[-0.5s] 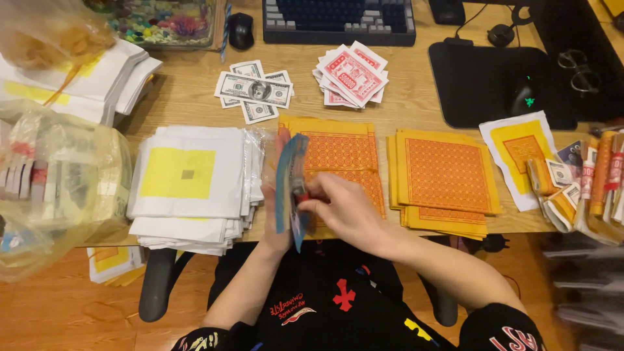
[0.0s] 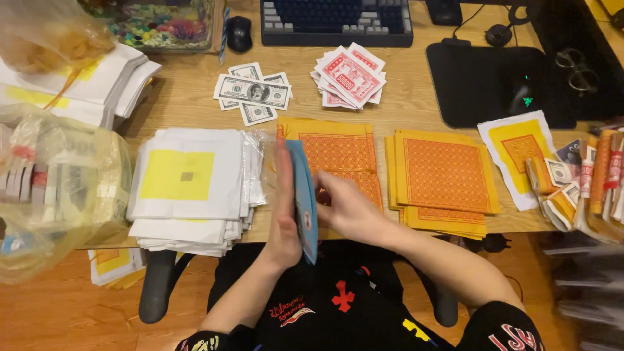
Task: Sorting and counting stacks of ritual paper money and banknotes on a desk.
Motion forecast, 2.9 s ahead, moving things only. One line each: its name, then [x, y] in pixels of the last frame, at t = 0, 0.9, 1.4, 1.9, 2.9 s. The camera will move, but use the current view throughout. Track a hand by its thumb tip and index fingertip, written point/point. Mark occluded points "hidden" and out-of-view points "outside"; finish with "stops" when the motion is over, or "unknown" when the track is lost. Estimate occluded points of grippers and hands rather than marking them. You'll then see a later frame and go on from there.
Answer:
bundle of blue ritual banknotes: [303, 199] [291, 192] [286, 192] [289, 183] [298, 156]
left hand: [269, 209]/[281, 145] [248, 198]/[274, 137] [259, 174]/[282, 151] [276, 165]/[303, 160] [299, 179]/[294, 175]
right hand: [303, 211]/[308, 198] [295, 209]/[302, 197] [294, 212]/[303, 192] [291, 198]/[296, 182] [302, 175]/[309, 161]

